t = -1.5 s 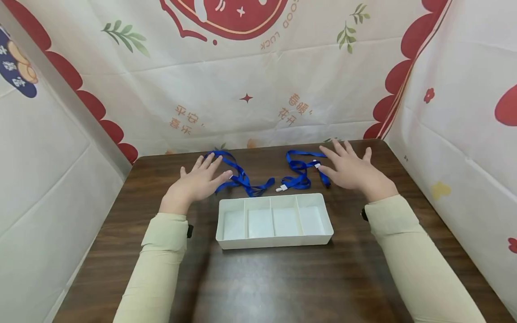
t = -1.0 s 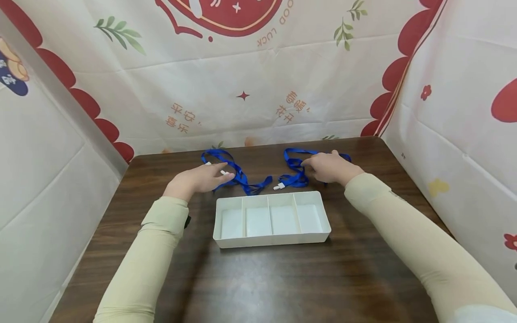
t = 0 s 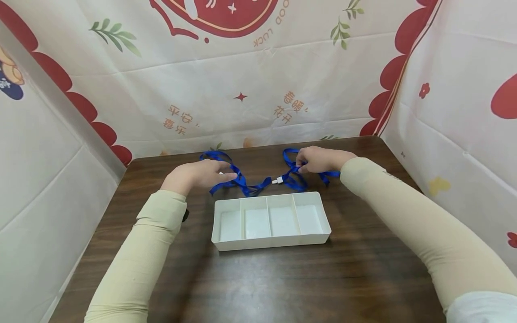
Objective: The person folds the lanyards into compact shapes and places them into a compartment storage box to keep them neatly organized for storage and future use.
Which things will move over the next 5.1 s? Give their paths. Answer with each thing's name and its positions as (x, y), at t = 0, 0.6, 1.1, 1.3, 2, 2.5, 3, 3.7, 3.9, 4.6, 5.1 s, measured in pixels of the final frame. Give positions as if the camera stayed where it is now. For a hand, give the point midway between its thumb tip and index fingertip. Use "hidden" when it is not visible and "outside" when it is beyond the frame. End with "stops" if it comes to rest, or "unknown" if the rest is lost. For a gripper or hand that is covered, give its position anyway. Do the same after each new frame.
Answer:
blue lanyard with white clip: (292, 176) (291, 169) (277, 156) (275, 154) (277, 138) (281, 140) (278, 138) (281, 138) (279, 139) (283, 136) (285, 134)
left hand: (243, 171) (259, 168) (278, 145) (280, 143) (284, 150) (293, 145) (295, 147) (296, 153) (295, 156) (294, 165) (297, 167)
right hand: (308, 171) (300, 157) (288, 144) (284, 140) (282, 114) (279, 108) (278, 107) (283, 102) (283, 101) (286, 96) (287, 92)

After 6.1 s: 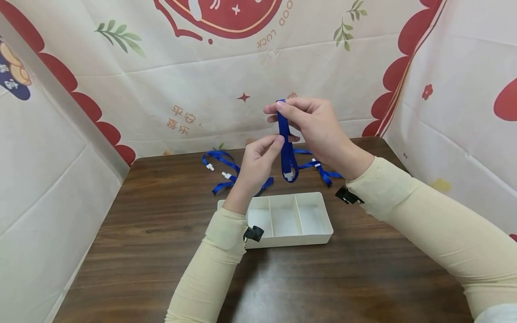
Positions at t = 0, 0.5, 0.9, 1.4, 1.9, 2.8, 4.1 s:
blue lanyard with white clip: (286, 142) (285, 142) (284, 141) (287, 140) (288, 143) (286, 156) (282, 154)
left hand: (295, 138) (296, 143) (299, 149) (301, 153) (304, 155) (300, 147) (287, 139)
right hand: (281, 106) (283, 107) (283, 107) (286, 104) (287, 112) (305, 167) (312, 180)

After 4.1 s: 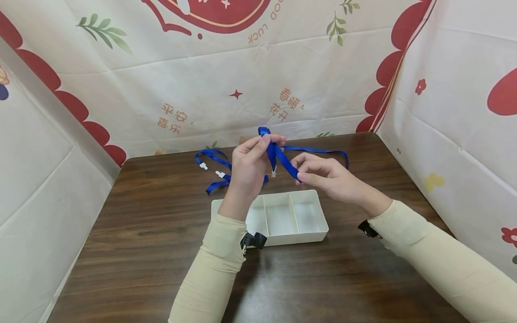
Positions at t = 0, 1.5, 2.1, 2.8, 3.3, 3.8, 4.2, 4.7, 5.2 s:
blue lanyard with white clip: (275, 153) (278, 152) (280, 152) (267, 144) (271, 142) (273, 141) (276, 139) (298, 156) (308, 163)
left hand: (280, 136) (287, 137) (290, 137) (265, 111) (266, 111) (273, 115) (279, 118) (308, 151) (317, 158)
right hand: (306, 178) (300, 168) (290, 176) (297, 185) (304, 182) (304, 181) (304, 179) (318, 143) (315, 141)

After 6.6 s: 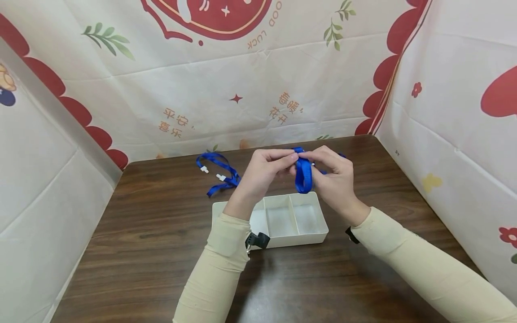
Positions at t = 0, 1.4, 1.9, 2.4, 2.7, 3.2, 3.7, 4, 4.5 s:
blue lanyard with white clip: (303, 172) (288, 157) (283, 153) (284, 152) (282, 151) (283, 150) (285, 152) stops
left hand: (306, 158) (297, 146) (289, 137) (290, 137) (287, 135) (287, 138) (289, 139) (288, 142) (288, 144)
right hand: (307, 159) (297, 169) (296, 170) (291, 170) (289, 171) (294, 167) (291, 170) (292, 173) (292, 177)

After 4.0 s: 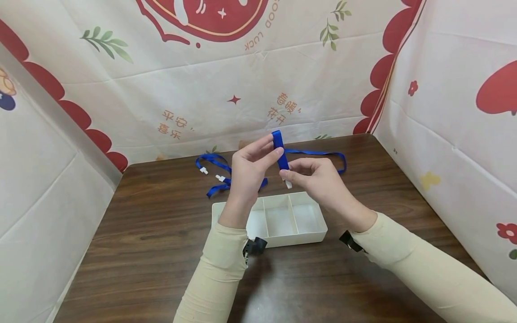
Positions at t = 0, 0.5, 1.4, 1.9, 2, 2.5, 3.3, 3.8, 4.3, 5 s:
blue lanyard with white clip: (281, 153) (280, 154) (282, 153) (294, 158) (294, 158) (284, 155) (292, 158) (294, 164) (294, 166) (302, 162)
left hand: (285, 141) (285, 143) (289, 148) (299, 159) (300, 158) (289, 144) (299, 158) (302, 161) (297, 160) (287, 162)
right hand: (289, 172) (290, 177) (298, 168) (312, 153) (312, 153) (296, 179) (300, 164) (301, 162) (302, 167) (310, 161)

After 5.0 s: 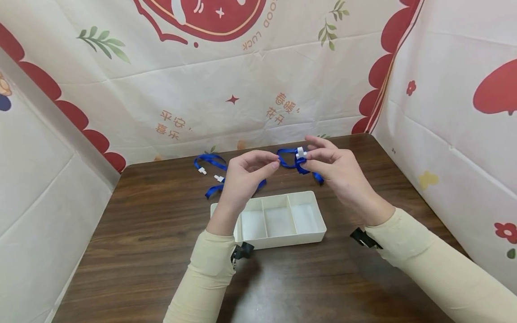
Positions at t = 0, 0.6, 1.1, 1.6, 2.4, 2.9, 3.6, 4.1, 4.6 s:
blue lanyard with white clip: (301, 161) (307, 167) (308, 180) (311, 189) (304, 214) (305, 218) stops
left hand: (286, 162) (255, 179) (234, 213) (231, 222) (231, 222) (231, 222) (231, 218) (234, 195) (239, 190)
right hand: (308, 160) (317, 171) (320, 184) (323, 195) (318, 220) (319, 224) (316, 191) (321, 181) (318, 165)

